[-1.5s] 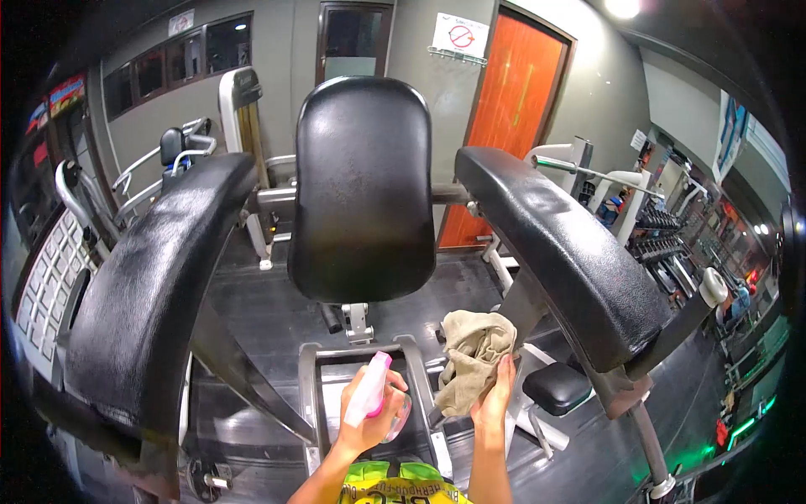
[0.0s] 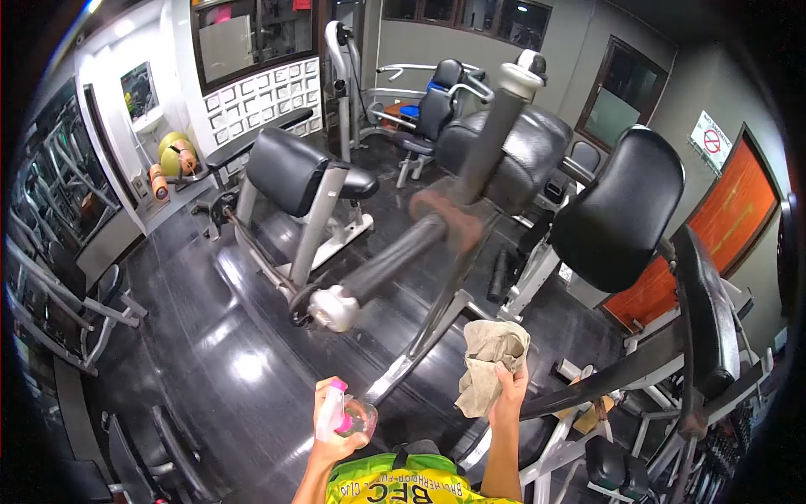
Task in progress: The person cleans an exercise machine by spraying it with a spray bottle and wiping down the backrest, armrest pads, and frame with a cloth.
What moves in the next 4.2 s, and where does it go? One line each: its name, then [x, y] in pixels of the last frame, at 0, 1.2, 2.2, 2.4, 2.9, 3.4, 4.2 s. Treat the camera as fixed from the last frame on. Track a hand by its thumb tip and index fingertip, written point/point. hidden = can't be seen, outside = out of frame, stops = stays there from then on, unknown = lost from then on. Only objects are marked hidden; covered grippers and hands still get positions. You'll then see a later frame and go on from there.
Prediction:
clear spray bottle with pink nozzle: [343, 413] [282, 407] [282, 391] [280, 384] [257, 362] [253, 349] [270, 331]
beige cleaning cloth: [491, 363] [437, 410] [433, 375] [329, 260] [329, 259] [385, 274] [420, 266]
left hand: [371, 434]/[346, 389] [312, 427]/[304, 398] [313, 409]/[307, 392] [302, 400]/[299, 385] [282, 372]/[278, 350] [280, 358]/[275, 334] [297, 343]/[293, 319]
right hand: [497, 366]/[507, 342] [467, 425]/[467, 407] [389, 391]/[420, 372] [333, 304]/[339, 276] [348, 316]/[332, 285] [437, 259]/[431, 219] [478, 265]/[482, 240]

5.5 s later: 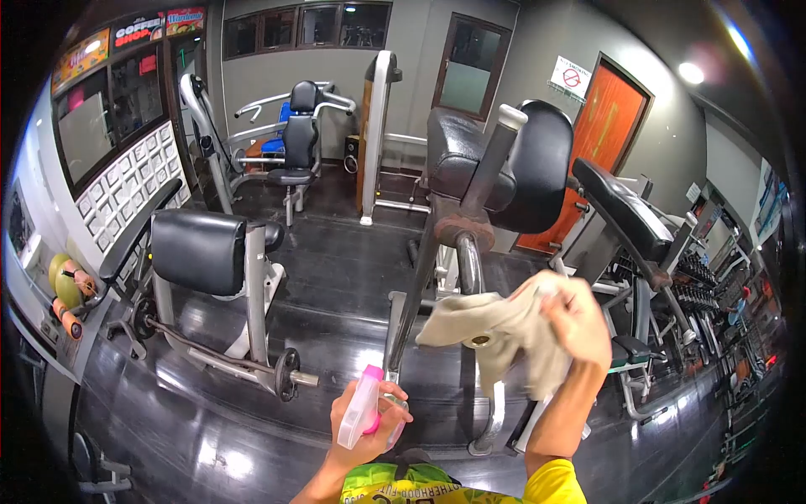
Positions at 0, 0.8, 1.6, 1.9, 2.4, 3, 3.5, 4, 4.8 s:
clear spray bottle with pink nozzle: [365, 409] [363, 412] [358, 420] [369, 414] [373, 411] [358, 403] [343, 405] [374, 403] [393, 377]
beige cleaning cloth: [506, 335] [467, 316] [444, 266] [432, 226] [439, 264] [459, 238] [452, 241] [501, 261] [543, 284]
left hand: [402, 410]/[388, 390] [396, 412]/[382, 393] [390, 415]/[376, 398] [401, 407]/[383, 389] [405, 401]/[386, 385] [390, 395]/[372, 378] [373, 400]/[360, 389] [405, 400]/[391, 387] [421, 376]/[409, 360]
right hand: [534, 287]/[519, 284] [486, 287]/[483, 284] [435, 263]/[427, 253] [460, 218]/[437, 219] [450, 241]/[430, 240] [487, 244]/[465, 235] [504, 266]/[493, 235] [534, 264]/[528, 248] [572, 272]/[591, 255]

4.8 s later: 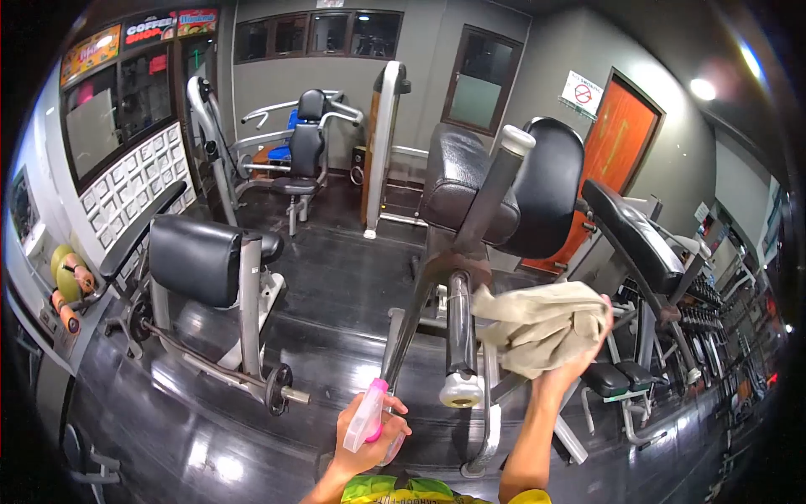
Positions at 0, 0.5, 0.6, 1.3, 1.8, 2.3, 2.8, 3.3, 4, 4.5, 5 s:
clear spray bottle with pink nozzle: [370, 418] [335, 384] [333, 379] [339, 362] [349, 361] [347, 360] [344, 364] [342, 368] [338, 374] [339, 372] [340, 378]
beige cleaning cloth: [542, 328] [501, 279] [500, 279] [496, 301] [498, 307] [488, 310] [497, 293] [461, 339] [504, 323] [533, 372] [455, 291]
left hand: [401, 420]/[389, 402] [363, 394]/[358, 374] [359, 391]/[354, 370] [357, 377]/[360, 359] [364, 381]/[376, 359] [362, 381]/[374, 359] [359, 384]/[371, 361] [359, 387]/[368, 366] [355, 393]/[366, 367] [358, 391]/[366, 364] [360, 398]/[366, 376]
right hand: [574, 317]/[597, 297] [484, 294]/[497, 264] [479, 294]/[499, 266] [481, 315]/[498, 294] [482, 328]/[498, 310] [476, 323]/[496, 307] [496, 315]/[515, 295] [488, 338]/[510, 327] [514, 323]/[536, 307] [576, 363]/[562, 352] [446, 335]/[436, 305]

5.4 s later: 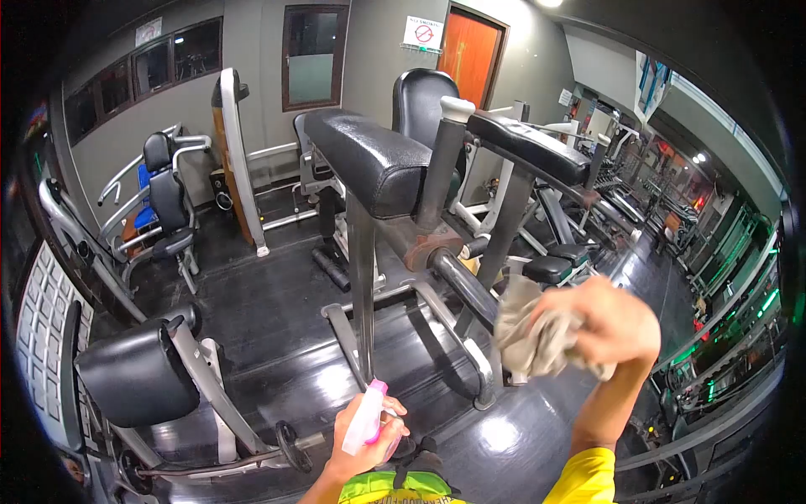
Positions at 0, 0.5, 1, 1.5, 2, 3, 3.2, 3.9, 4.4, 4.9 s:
clear spray bottle with pink nozzle: [369, 420] [381, 425] [394, 432] [412, 431] [438, 459] [466, 465] [476, 469] [444, 334] [427, 313] [386, 347]
beige cleaning cloth: [542, 335] [458, 276] [546, 341] [470, 332] [440, 370] [482, 347] [512, 320] [537, 298] [505, 164] [419, 223]
left hand: [400, 422]/[390, 404] [410, 427]/[401, 410] [420, 427]/[409, 411] [422, 417]/[401, 406] [443, 448]/[413, 447] [469, 450]/[445, 449] [487, 448]/[454, 444] [472, 302]/[454, 276] [451, 288]/[427, 244] [410, 325]/[398, 312]
right hand: [563, 332]/[533, 318] [492, 305]/[453, 288] [515, 385]/[520, 357] [483, 380]/[491, 355] [481, 343]/[462, 354] [504, 349]/[499, 334] [526, 328]/[531, 298] [554, 299]/[557, 279] [502, 207]/[507, 167] [457, 252]/[443, 235]

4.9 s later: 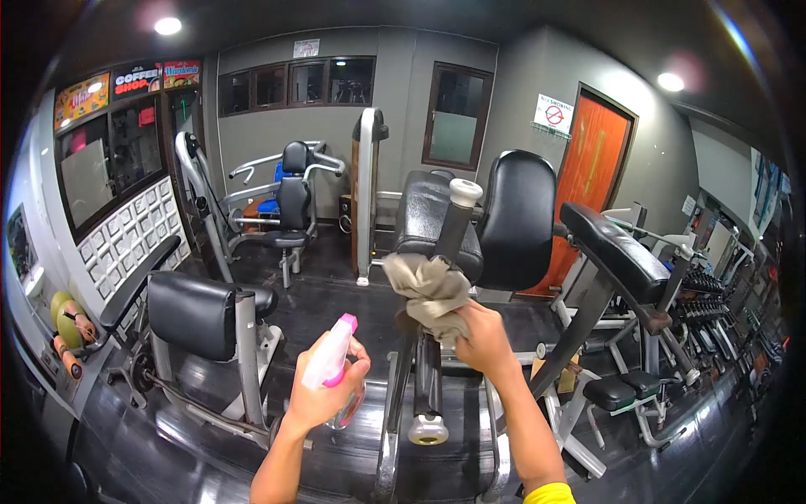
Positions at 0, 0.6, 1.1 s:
clear spray bottle with pink nozzle: [335, 368] [315, 375] [305, 371]
beige cleaning cloth: [431, 292] [482, 269] [498, 337]
left hand: [365, 364]/[359, 348] [342, 377]/[337, 359] [330, 373]/[325, 354]
right hand: [459, 331]/[448, 310] [465, 298]/[478, 268] [512, 335]/[506, 315]

